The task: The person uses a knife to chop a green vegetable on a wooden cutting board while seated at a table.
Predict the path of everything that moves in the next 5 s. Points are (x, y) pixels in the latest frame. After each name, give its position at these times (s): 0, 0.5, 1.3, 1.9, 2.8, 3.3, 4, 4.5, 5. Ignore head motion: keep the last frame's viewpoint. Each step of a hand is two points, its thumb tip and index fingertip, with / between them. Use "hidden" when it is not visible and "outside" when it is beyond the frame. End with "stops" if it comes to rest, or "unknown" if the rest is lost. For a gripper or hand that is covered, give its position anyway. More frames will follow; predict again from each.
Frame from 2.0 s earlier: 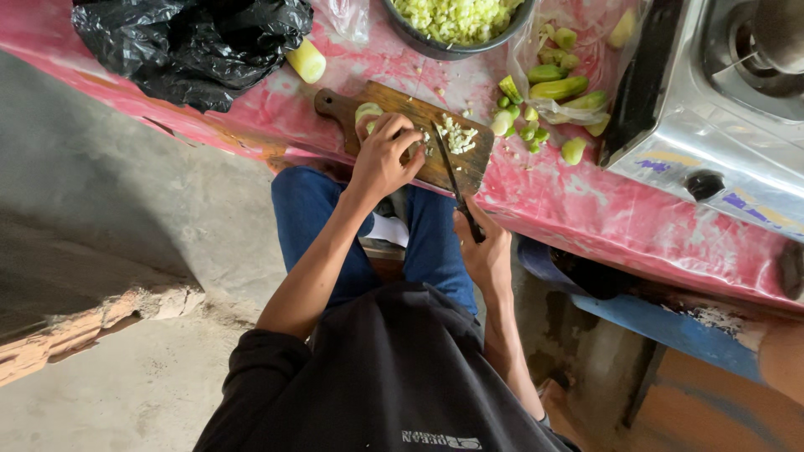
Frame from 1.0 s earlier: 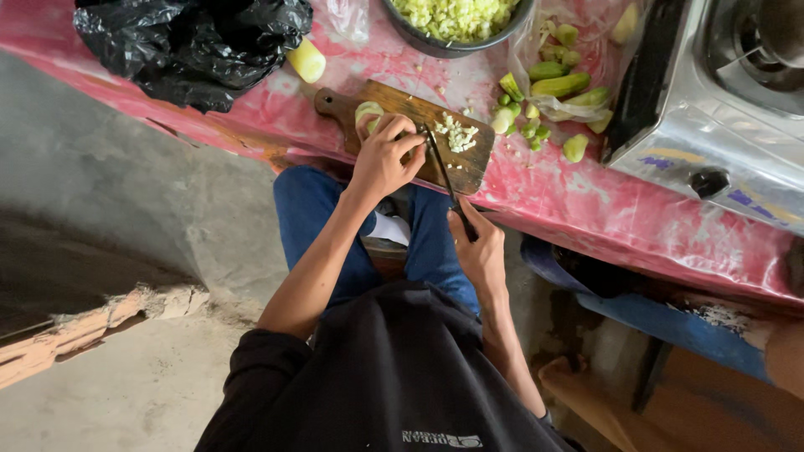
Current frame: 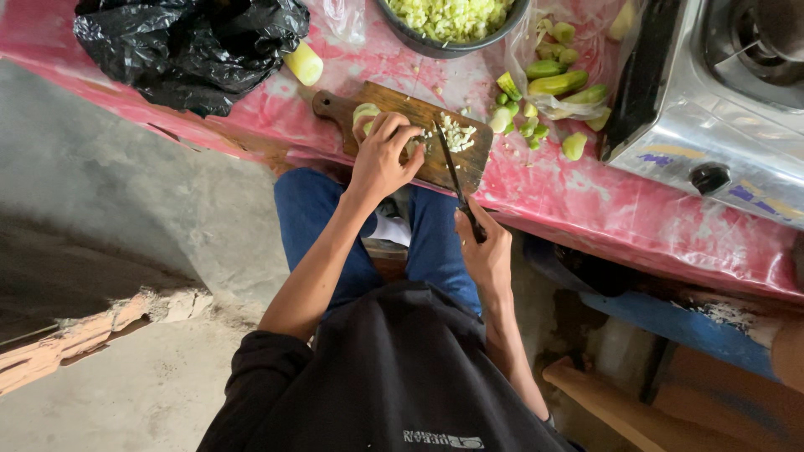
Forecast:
left hand: (422, 146)/(419, 133) (424, 146)/(421, 135) (422, 145)/(418, 138) (420, 144)/(419, 134) (419, 152)/(412, 140) (415, 153)/(410, 144) (423, 150)/(423, 143) (418, 139)/(421, 135) (412, 129)/(415, 121)

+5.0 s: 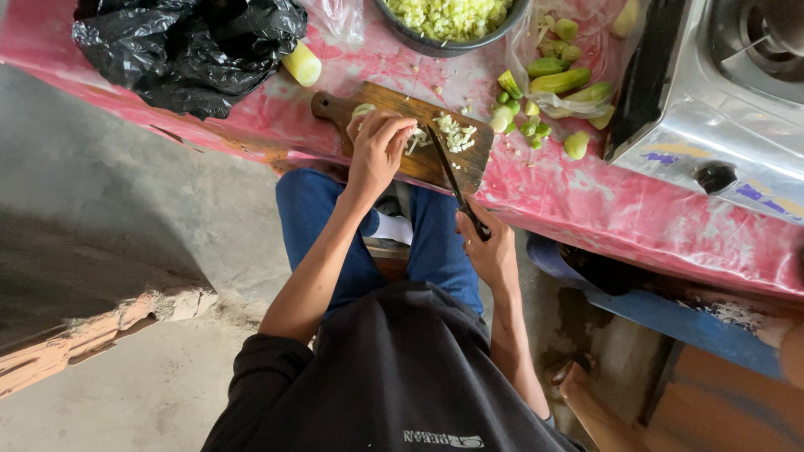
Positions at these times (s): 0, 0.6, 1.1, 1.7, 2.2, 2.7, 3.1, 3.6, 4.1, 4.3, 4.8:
black-handled kitchen knife: (455, 185) (448, 188) (448, 190) (452, 193) (465, 186) (450, 181) (443, 170) (445, 170) (455, 169) (452, 176) (446, 166)
right hand: (459, 215)/(464, 194) (454, 218)/(461, 200) (455, 220)/(460, 199) (461, 226)/(466, 208) (468, 218)/(476, 196) (452, 210)/(462, 188) (447, 199)/(458, 183) (450, 202)/(461, 183) (456, 200)/(467, 184) (455, 208)/(463, 189) (451, 196)/(459, 178)

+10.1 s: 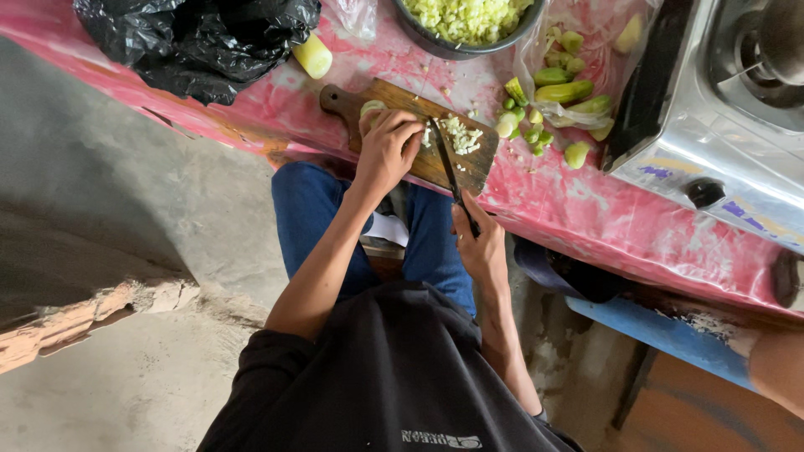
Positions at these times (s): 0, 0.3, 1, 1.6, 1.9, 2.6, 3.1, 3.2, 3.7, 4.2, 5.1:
left hand: (419, 134)/(420, 129) (419, 136)/(420, 130) (420, 143)/(415, 136) (418, 140)/(415, 130) (419, 140)/(417, 131) (414, 141)/(415, 127) (412, 138)/(411, 123) (412, 138)/(411, 124) (410, 152)/(415, 123) (408, 139)/(409, 130) (409, 133)/(408, 129)

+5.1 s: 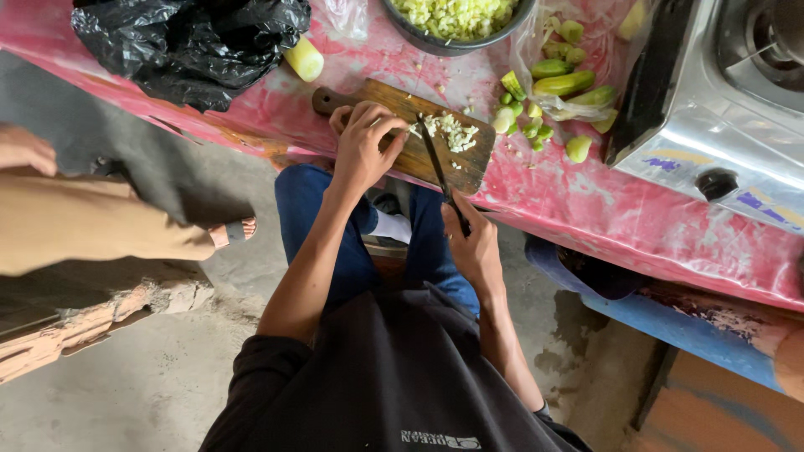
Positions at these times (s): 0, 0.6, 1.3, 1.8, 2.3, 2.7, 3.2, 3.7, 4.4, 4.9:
right hand: (447, 208)/(453, 188) (444, 207)/(450, 189) (443, 205)/(451, 187) (438, 208)/(446, 186) (444, 208)/(450, 188) (440, 199)/(449, 182) (434, 202)/(440, 178) (435, 205)/(443, 185) (433, 201)/(442, 180) (451, 196)/(459, 177)

